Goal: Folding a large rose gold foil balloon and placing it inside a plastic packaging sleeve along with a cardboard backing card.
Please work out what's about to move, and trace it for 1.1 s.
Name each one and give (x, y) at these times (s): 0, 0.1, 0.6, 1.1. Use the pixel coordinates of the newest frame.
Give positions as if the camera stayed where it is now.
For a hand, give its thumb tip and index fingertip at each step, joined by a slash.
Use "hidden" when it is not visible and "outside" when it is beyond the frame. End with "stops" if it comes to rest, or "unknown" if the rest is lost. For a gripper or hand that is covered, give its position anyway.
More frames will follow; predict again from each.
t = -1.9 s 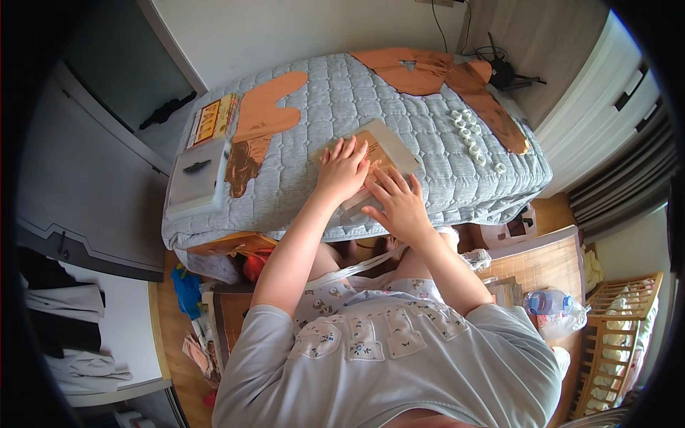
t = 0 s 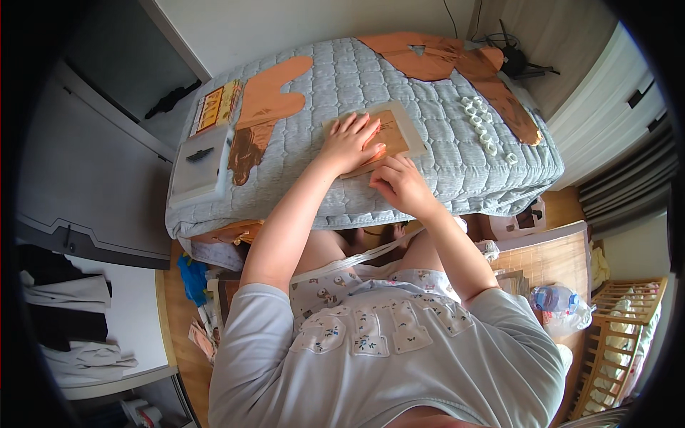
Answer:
plastic sleeve with folded rose gold balloon and backing card: (375, 139) (377, 139) (378, 163) (372, 182)
thin translucent adhesive liner strip: hidden (371, 179) (442, 195) hidden
left hand: (381, 148)/(376, 121) (382, 149)/(377, 121) (377, 177)/(382, 145) (370, 196)/(369, 165)
right hand: (376, 186)/(379, 181) (388, 183)/(391, 179) (451, 201)/(457, 186) (414, 223)/(415, 208)

